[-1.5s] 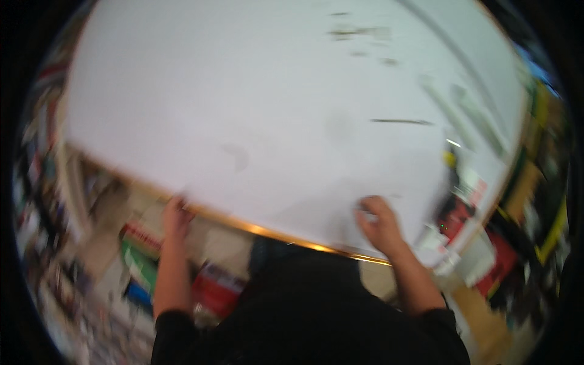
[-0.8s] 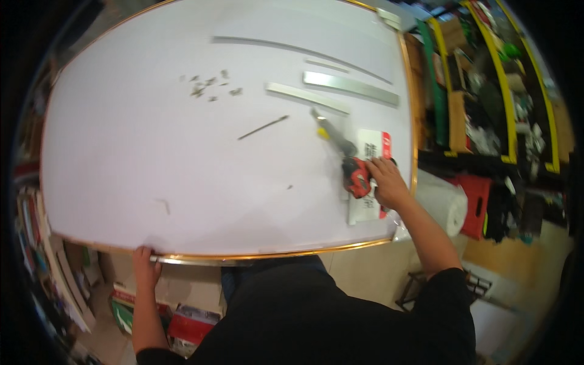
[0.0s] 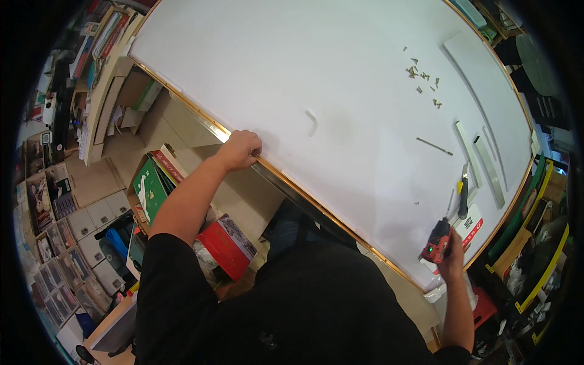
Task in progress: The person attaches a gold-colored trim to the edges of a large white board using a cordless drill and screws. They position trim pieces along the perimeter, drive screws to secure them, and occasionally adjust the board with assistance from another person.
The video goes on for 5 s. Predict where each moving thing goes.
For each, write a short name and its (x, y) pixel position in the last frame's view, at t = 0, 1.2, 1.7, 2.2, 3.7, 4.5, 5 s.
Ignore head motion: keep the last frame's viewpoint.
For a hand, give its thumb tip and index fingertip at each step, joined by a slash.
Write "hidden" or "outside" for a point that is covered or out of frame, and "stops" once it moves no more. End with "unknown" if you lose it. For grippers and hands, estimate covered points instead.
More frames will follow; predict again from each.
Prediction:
red and black cordless drill: (438, 245) (289, 177) (289, 177) (283, 172) (262, 166) (269, 164) (272, 165)
left hand: (254, 157)/(254, 154) (259, 162)/(259, 156) (257, 162)/(259, 158) (255, 164)/(257, 161) (263, 160)/(261, 158) stops
right hand: (433, 251)/(449, 226) (296, 195)/(304, 180) (295, 196)/(300, 182) (288, 188)/(298, 178) (274, 181)/(283, 166) (280, 179)/(288, 166) (282, 182)/(289, 166)

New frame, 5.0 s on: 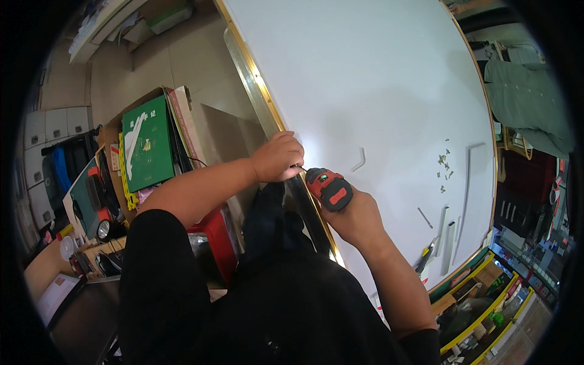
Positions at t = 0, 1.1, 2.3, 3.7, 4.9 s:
red and black cordless drill: (328, 189) (392, 229) (399, 232) stops
small metal screw: hidden (364, 128) (377, 135) stops
left hand: (295, 170)/(297, 166) (355, 128)/(358, 118) (262, 109)/(255, 120) (255, 100)/(253, 103) (278, 118)/(275, 129)
right hand: (327, 207)/(334, 193) (393, 240)/(406, 221) (381, 257)/(391, 248) (375, 269)/(387, 264) (351, 246)/(357, 241)

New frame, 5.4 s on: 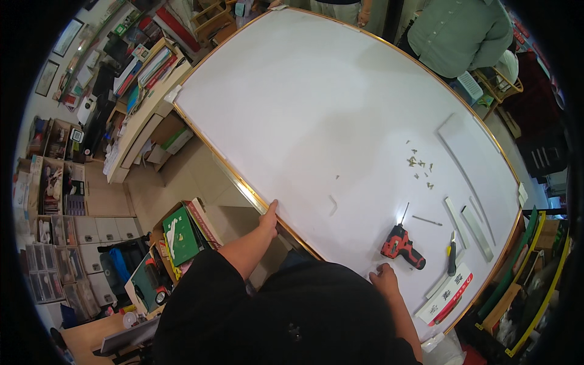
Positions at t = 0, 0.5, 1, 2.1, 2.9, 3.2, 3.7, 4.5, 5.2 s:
red and black cordless drill: (401, 245) (401, 245) (401, 245) (401, 245) (401, 245) (401, 245) (396, 250) (308, 187) (292, 137)
left hand: (276, 200)/(278, 208) (279, 200)/(283, 208) (254, 202)/(243, 196) (223, 176)/(220, 167) (213, 145)/(216, 141) (212, 143)/(212, 140) (197, 147)/(200, 140) (207, 131)/(209, 132) (199, 132)/(204, 128)
right hand: (371, 275)/(379, 270) (373, 270)/(382, 267) (374, 270)/(384, 265) (354, 235)/(361, 233) (339, 224)/(347, 225) (344, 224)/(352, 225) (405, 265)/(415, 249) (299, 194)/(321, 196) (268, 153)/(278, 152)

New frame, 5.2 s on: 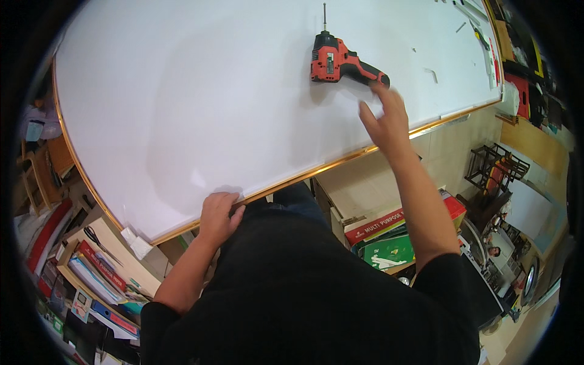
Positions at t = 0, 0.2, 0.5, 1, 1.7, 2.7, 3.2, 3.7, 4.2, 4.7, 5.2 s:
left hand: (241, 207)/(238, 197) (235, 218)/(238, 228) (223, 202)/(233, 205) (224, 202)/(230, 205) (268, 192)/(271, 179) (254, 203)/(254, 192) (258, 202)/(258, 192) (256, 201)/(251, 195) (246, 185)/(241, 180) (250, 198)/(249, 190) (246, 195)/(247, 187)
right hand: (366, 104)/(374, 91) (351, 160)/(348, 176) (337, 154)/(331, 164) (336, 155)/(331, 163) (343, 71)/(343, 37) (345, 174)/(347, 157) (324, 176)/(315, 166) (317, 179)/(316, 171) (359, 135)/(363, 128) (357, 155)/(359, 145) (318, 172)/(315, 162)

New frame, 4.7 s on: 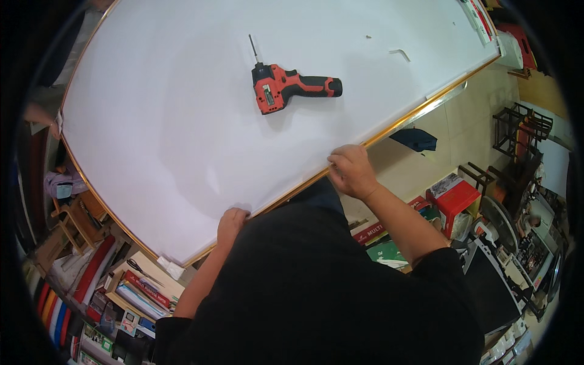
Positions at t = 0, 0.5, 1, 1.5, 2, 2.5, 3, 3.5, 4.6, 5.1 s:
left hand: (250, 222)/(248, 215) (250, 219)/(247, 212) (244, 217)/(241, 209) (238, 223)/(234, 216) (214, 259)/(206, 249) (215, 248)/(212, 244) (215, 248)/(212, 245) (216, 250)/(213, 244) (221, 245)/(220, 238) (250, 226)/(248, 216)
right hand: (334, 167)/(331, 158) (303, 189)/(297, 181) (289, 187)/(291, 183) (284, 188)/(283, 182) (293, 190)/(287, 186) (292, 191)/(287, 187) (296, 189)/(289, 184) (299, 189)/(292, 185) (275, 209)/(269, 207) (272, 211)/(268, 205)

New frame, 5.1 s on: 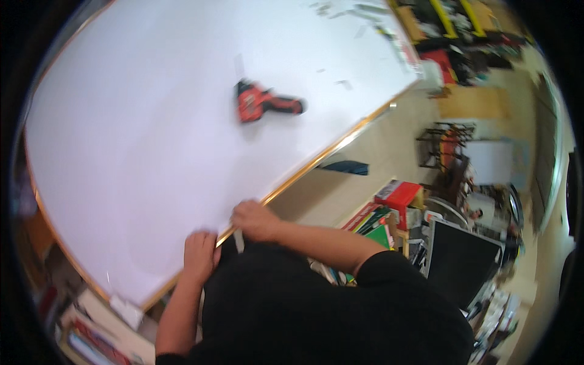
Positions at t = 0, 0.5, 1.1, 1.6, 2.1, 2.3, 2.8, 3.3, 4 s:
left hand: (216, 249)/(215, 236) (213, 242)/(211, 233) (212, 236)/(211, 228) (211, 238)/(210, 229) (201, 238)/(195, 226) (187, 215)/(177, 194) (156, 112)/(142, 82) (174, 131)/(149, 84) (170, 134)/(147, 86)
right hand: (240, 228)/(236, 222) (237, 226)/(237, 221) (232, 223)/(232, 220) (234, 222)/(234, 218) (259, 192)/(262, 179) (344, 128)/(346, 130) (394, 104)/(388, 111) (396, 97)/(392, 105) (393, 98)/(390, 104)

